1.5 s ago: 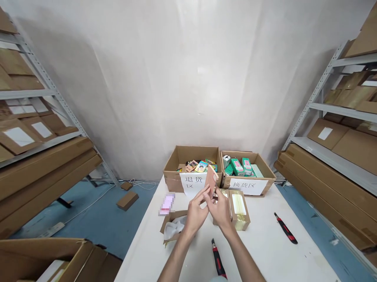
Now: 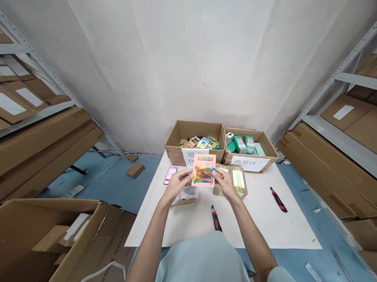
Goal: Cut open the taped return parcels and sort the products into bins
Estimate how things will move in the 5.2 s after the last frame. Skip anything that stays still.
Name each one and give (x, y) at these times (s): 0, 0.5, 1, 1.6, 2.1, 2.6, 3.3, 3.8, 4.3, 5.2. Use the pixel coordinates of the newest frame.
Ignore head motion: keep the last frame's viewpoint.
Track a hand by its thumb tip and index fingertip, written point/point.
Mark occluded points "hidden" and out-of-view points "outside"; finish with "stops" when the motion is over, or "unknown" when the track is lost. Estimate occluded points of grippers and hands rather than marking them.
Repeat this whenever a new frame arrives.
pink booklet: (204, 170) (206, 171) (206, 168) (204, 170) (202, 179) (204, 180) (196, 139) stops
open cardboard box with white wrapping: (186, 197) (186, 197) (186, 197) (186, 197) (186, 197) (186, 197) (186, 197) (187, 199) (239, 274) (268, 248)
left hand: (195, 174)/(197, 170) (196, 171)/(195, 171) (196, 171)/(187, 176) (196, 172)/(195, 170) (193, 174)/(195, 181) (200, 179)/(198, 176) (170, 183)/(172, 190) (180, 195)/(181, 192) (227, 249)/(230, 242) (278, 277)/(272, 267)
right hand: (212, 171)/(207, 169) (213, 169)/(213, 169) (215, 170)/(218, 170) (214, 172)/(214, 172) (214, 176)/(209, 179) (209, 180)/(208, 174) (201, 189)/(202, 190) (197, 205)/(202, 204) outside outside

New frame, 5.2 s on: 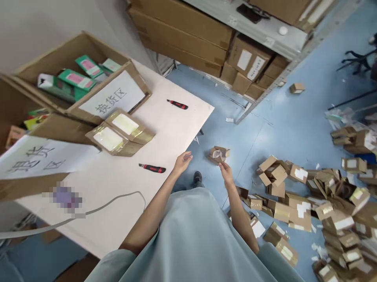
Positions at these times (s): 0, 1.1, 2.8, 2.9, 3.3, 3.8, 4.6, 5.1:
taped cardboard parcel with white labels: (110, 141) (112, 142) (114, 187) (114, 186) (113, 182) (106, 185) (111, 192) (115, 181)
left hand: (194, 156)/(192, 153) (84, 199)/(92, 192) (114, 202)/(115, 198) (106, 200)/(114, 197) (116, 198)/(114, 194) (112, 203)/(110, 200) (108, 209)/(104, 209) (112, 194)/(109, 186)
right hand: (218, 162)/(217, 161) (121, 146)/(124, 147) (130, 176)/(132, 170) (125, 170)/(129, 166) (129, 169)/(134, 167) (123, 172)/(129, 170) (123, 178)/(133, 172) (143, 159)/(150, 158)

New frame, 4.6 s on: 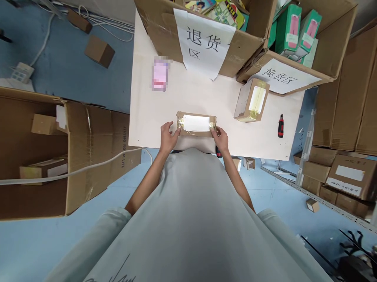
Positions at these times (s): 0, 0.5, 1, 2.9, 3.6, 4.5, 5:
taped cardboard parcel with white labels: (196, 125) (209, 125) (197, 124) stops
taped cardboard parcel with yellow tape: (252, 100) (252, 100) (252, 100) (241, 94) stops
red and black utility knife: (219, 152) (219, 152) (219, 152) (219, 152) (225, 136) (184, 125) (182, 124)
left hand: (180, 128)/(175, 122) (210, 140)/(213, 131) (184, 130)/(183, 125) (234, 114)/(231, 105) (179, 124)/(176, 116) (181, 127)/(183, 119) (181, 127)/(183, 119)
right hand: (212, 128)/(213, 127) (229, 131)/(226, 132) (213, 128)/(212, 129) (242, 110)/(244, 109) (222, 142)/(224, 134) (194, 128)/(191, 122) (191, 128)/(189, 124)

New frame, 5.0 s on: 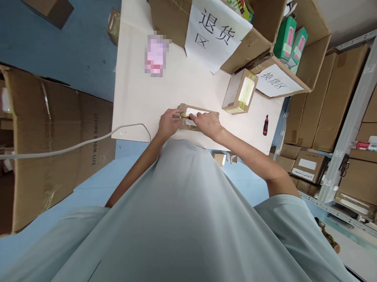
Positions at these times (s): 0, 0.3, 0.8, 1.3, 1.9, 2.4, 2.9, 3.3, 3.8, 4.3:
taped cardboard parcel with white labels: (198, 118) (199, 118) (202, 120) (202, 120) (204, 119) (200, 118) (202, 119) (204, 119) (202, 119) (204, 123)
red and black utility knife: (191, 118) (201, 120) (225, 125) (232, 128) (229, 132) (225, 129) (226, 132) (205, 129) (189, 119) (188, 124)
left hand: (181, 121)/(183, 112) (182, 120)/(183, 112) (184, 120)/(184, 113) (184, 120)/(184, 112) (217, 123)/(219, 120) (213, 126)/(219, 116) (216, 122)/(220, 116) (193, 108)/(190, 104) (192, 110)/(191, 106) (192, 115)/(192, 112)
right hand: (196, 122)/(192, 117) (207, 123)/(204, 122) (229, 130)/(221, 127) (233, 133)/(227, 130) (224, 136)/(224, 127) (223, 138)/(221, 127) (223, 143)/(222, 134) (205, 136)/(203, 124) (192, 129)/(190, 115) (189, 137)/(190, 122)

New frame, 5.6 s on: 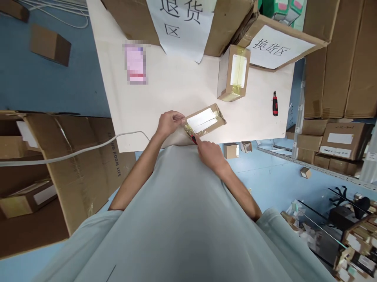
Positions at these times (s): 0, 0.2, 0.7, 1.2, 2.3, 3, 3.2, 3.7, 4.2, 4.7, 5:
taped cardboard parcel with white labels: (203, 121) (203, 120) (203, 121) (214, 116) (207, 114) stops
red and black utility knife: (193, 139) (204, 140) (242, 123) (245, 116) (227, 119) (234, 145) (234, 127) (227, 118) (228, 120) (229, 122) (230, 123)
left hand: (185, 120)/(185, 118) (184, 119)/(185, 117) (221, 126)/(217, 100) (209, 131)/(211, 107) (223, 113)/(223, 112) (221, 113)/(222, 112) (223, 112)/(223, 112) (222, 113)/(224, 112) (222, 114)/(223, 114) (220, 115)/(221, 115) (220, 115)/(221, 116)
right hand: (201, 148)/(196, 136) (211, 147)/(206, 135) (244, 126)/(243, 121) (245, 120)/(243, 115) (229, 131)/(229, 115) (234, 151)/(234, 142) (236, 134)/(236, 123) (227, 130)/(228, 113) (230, 134)/(229, 117) (232, 136)/(229, 120) (232, 133)/(228, 117)

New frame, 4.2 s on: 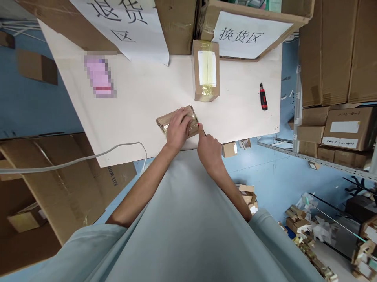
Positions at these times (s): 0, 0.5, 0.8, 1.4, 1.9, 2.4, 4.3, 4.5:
taped cardboard parcel with white labels: (177, 124) (177, 124) (179, 123) (178, 126) (165, 132) (152, 134) (166, 130) (170, 130)
red and black utility knife: (200, 126) (200, 129) (202, 130) (202, 134) (203, 117) (190, 124) (167, 131) (188, 129)
left hand: (192, 121)/(196, 119) (190, 122)/(193, 121) (191, 122)/(194, 122) (190, 122)/(193, 122) (167, 136)/(172, 132) (140, 142)/(143, 137) (147, 136)/(147, 128) (149, 136)/(148, 128)
right hand: (203, 141)/(200, 122) (205, 144)/(201, 126) (205, 141)/(200, 123) (206, 145)/(201, 129) (200, 121)/(202, 124) (187, 120)/(191, 126) (173, 131)/(174, 132) (196, 129)/(193, 129)

